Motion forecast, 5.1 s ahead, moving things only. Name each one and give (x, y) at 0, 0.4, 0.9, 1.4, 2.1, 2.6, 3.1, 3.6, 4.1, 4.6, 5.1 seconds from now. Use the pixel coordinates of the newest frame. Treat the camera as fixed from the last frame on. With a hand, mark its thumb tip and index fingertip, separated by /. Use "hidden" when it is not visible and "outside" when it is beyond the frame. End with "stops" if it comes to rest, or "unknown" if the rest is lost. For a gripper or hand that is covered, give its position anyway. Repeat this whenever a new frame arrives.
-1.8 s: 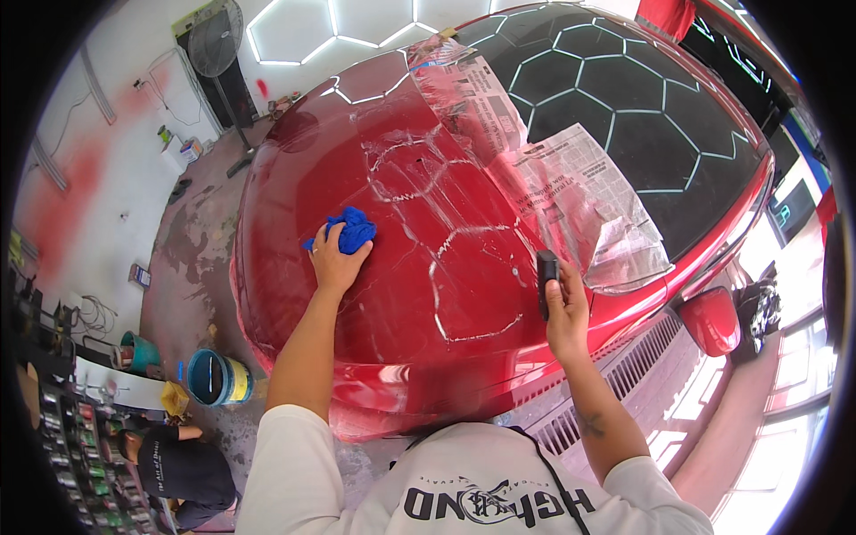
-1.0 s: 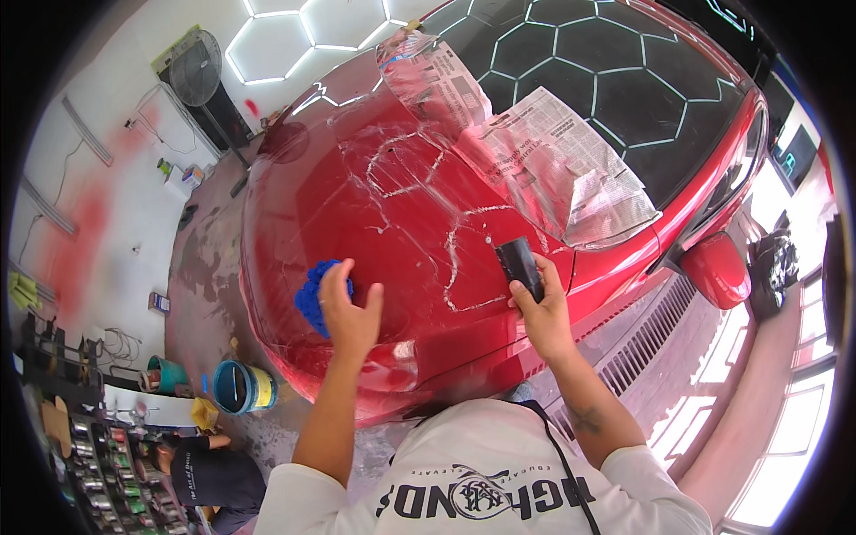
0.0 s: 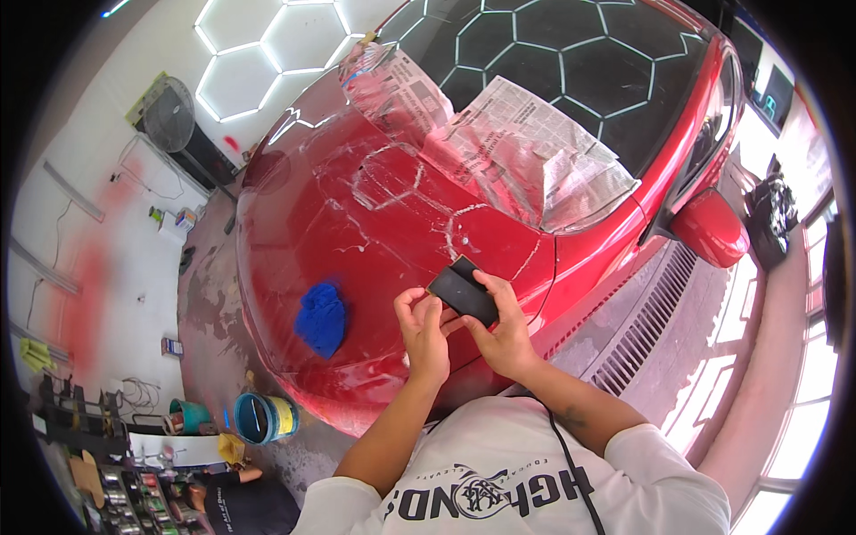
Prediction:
black rubber sanding block: (464, 292) (450, 289) (547, 261) (337, 195) (388, 161) (480, 202) (327, 202) (480, 196) (290, 184) (416, 151) (408, 146)
dark sandpaper sheet: (463, 288) (461, 259) (556, 208) (559, 207) (569, 206) (570, 206) (569, 204) (571, 210) (573, 217) (582, 219) (583, 220)
left hand: (433, 297)/(425, 285) (450, 288)/(446, 277) (545, 276)/(534, 249) (346, 183)/(335, 186) (406, 168)/(386, 161) (473, 211)/(455, 184) (336, 201)/(319, 190) (476, 205)/(469, 179) (299, 175)/(286, 176) (412, 163)/(408, 143) (397, 147)/(391, 132)
right hand: (467, 319)/(476, 271) (465, 306)/(475, 261) (572, 221)/(566, 206) (574, 221)/(571, 207) (582, 219)/(579, 208) (583, 217)/(579, 209) (584, 218)/(580, 209) (584, 225)/(579, 216) (585, 234)/(581, 220) (593, 233)/(587, 221) (594, 234)/(588, 224)

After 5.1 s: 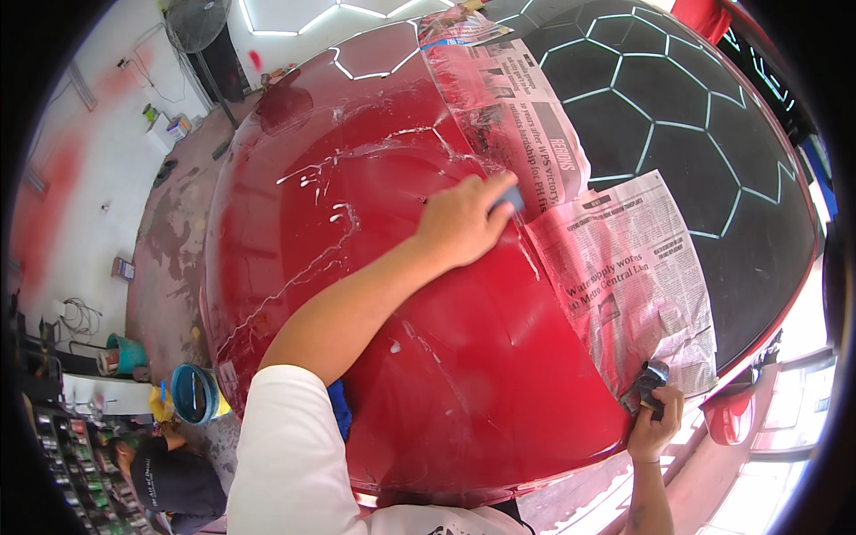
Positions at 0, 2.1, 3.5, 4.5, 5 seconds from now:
black rubber sanding block: (508, 199) (479, 161) (363, 100) (424, 370) (416, 378)
dark sandpaper sheet: (651, 385) (658, 397) (653, 393) (641, 364) (547, 437)
left hand: (492, 194)/(490, 164) (465, 170)/(465, 147) (366, 106)/(356, 91) (424, 389)/(402, 364) (529, 451)/(522, 425)
right hand: (653, 403)/(655, 395) (663, 413)/(666, 402) (656, 408)/(659, 399) (636, 385)/(644, 376) (563, 460)/(572, 461)

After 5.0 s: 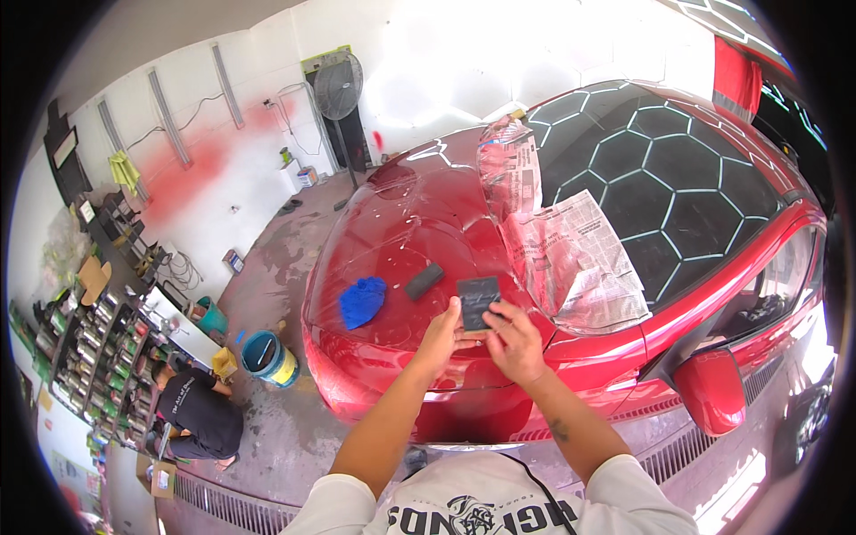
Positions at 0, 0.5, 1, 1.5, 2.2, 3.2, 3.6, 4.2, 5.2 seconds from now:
black rubber sanding block: (424, 281) (424, 281) (424, 281) (424, 281) (424, 281) (429, 285) (430, 282) (436, 287) (387, 302)
dark sandpaper sheet: (477, 302) (460, 328) (444, 337) (382, 354) (317, 293) (265, 321) (265, 314) (286, 332) (365, 297)
left hand: (466, 310)/(472, 311) (460, 335)/(465, 326) (424, 337)/(435, 324) (378, 346)/(391, 347) (315, 294)/(318, 286) (263, 326)/(260, 311) (261, 315)/(259, 301) (290, 321)/(295, 323) (356, 296)/(370, 288)
right hand: (492, 332)/(489, 315) (468, 344)/(477, 318) (462, 345)/(450, 334) (400, 353)/(393, 335) (416, 303)/(436, 273) (422, 300)/(432, 279) (426, 297)/(432, 281) (442, 294)/(445, 269) (383, 320)/(396, 290)

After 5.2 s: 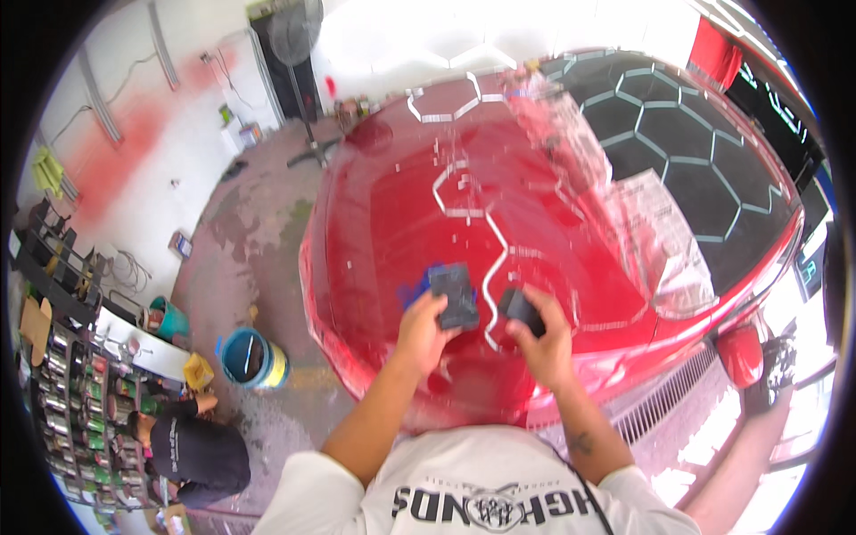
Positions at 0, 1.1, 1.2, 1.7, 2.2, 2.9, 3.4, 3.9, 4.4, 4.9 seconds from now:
blue microfiber cloth: (419, 286) (419, 286) (419, 286) (419, 286) (419, 286) (419, 286) (411, 208) (401, 144) (422, 130) (511, 130)
black rubber sanding block: (522, 312) (513, 327) (510, 337) (493, 357) (484, 372) (614, 299) (629, 314) (642, 327) (631, 315) (631, 313)
dark sandpaper sheet: (453, 297) (491, 307) (490, 318) (482, 359) (472, 374) (608, 300) (629, 318) (642, 331) (632, 320) (632, 318)
left hand: (443, 297)/(456, 283) (478, 328)/(498, 310) (476, 334)/(496, 319) (481, 366)/(486, 337) (475, 376)/(475, 352) (460, 323)/(417, 282) (426, 221)/(409, 199) (415, 149)/(398, 135) (441, 133)/(424, 120) (529, 149)/(519, 128)
right hand: (507, 331)/(523, 292) (508, 345)/(497, 317) (507, 353)/(495, 328) (494, 374)/(492, 329) (491, 383)/(474, 360) (616, 310)/(623, 281) (630, 326)/(646, 304) (640, 343)/(659, 321) (632, 328)/(651, 306) (629, 325)/(649, 306)

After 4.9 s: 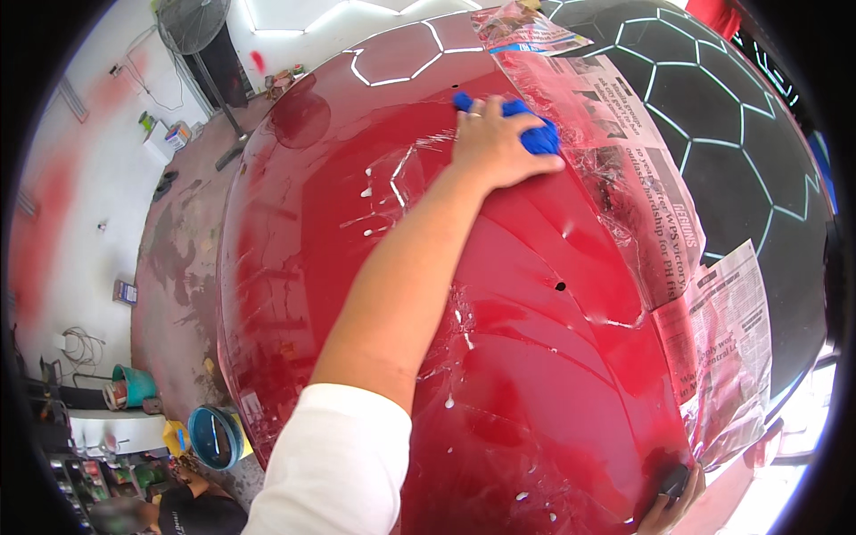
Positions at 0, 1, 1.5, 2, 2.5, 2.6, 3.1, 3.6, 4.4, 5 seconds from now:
blue microfiber cloth: (519, 128) (440, 91) (519, 143) (423, 183) (443, 233) (443, 233) (453, 175) (415, 148) (380, 158) (377, 152)
black rubber sanding block: (674, 481) (669, 486) (679, 480) (676, 468) (680, 468) (681, 468) (685, 468) (571, 179) (563, 178) (531, 119)
dark sandpaper sheet: (673, 480) (668, 484) (678, 478) (676, 467) (680, 467) (680, 466) (684, 466) (566, 177) (558, 176) (527, 118)
left hand: (553, 167)/(531, 120) (476, 102)/(443, 81) (545, 168)/(524, 138) (463, 205)/(434, 180) (513, 279)/(480, 225) (513, 279)/(478, 223) (495, 202)/(461, 169) (441, 169)/(417, 149) (395, 163)/(369, 150) (396, 160)/(372, 141)
right hand: (667, 492)/(697, 467) (667, 492)/(694, 468) (668, 491)/(698, 466) (669, 477)/(696, 456) (675, 455)/(701, 431) (669, 449)/(693, 423) (677, 475)/(701, 454) (574, 201)/(575, 160) (557, 184)/(557, 158) (531, 127)/(535, 108)

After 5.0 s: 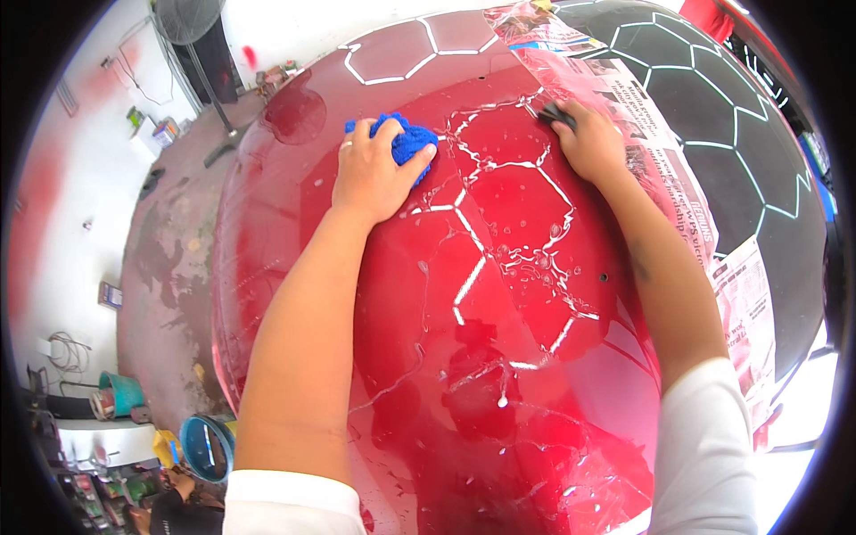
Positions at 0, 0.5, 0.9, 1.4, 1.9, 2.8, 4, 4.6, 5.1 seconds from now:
blue microfiber cloth: (403, 140) (403, 143) (404, 143) (408, 139) (409, 141) (404, 144) (402, 144) (532, 106) (556, 234)
black rubber sanding block: (559, 118) (554, 107) (583, 145) (572, 140) (573, 135) (579, 148) (541, 116) (684, 487) (674, 480)
dark sandpaper sheet: (555, 116) (550, 106) (578, 142) (567, 138) (568, 133) (574, 145) (537, 115) (683, 486) (673, 477)
left hand: (426, 150)/(398, 129) (428, 151)/(395, 131) (430, 153)/(398, 134) (431, 154)/(400, 131) (427, 155)/(400, 132) (424, 155)/(398, 135) (422, 157)/(395, 136) (552, 127)/(536, 101) (570, 268)/(565, 226)
right hand: (559, 125)/(563, 107) (551, 115)/(556, 97) (583, 155)/(585, 131) (573, 149)/(571, 124) (575, 144)/(573, 122) (578, 155)/(577, 133) (545, 130)/(543, 108) (676, 500)/(701, 479) (669, 489)/(688, 471)

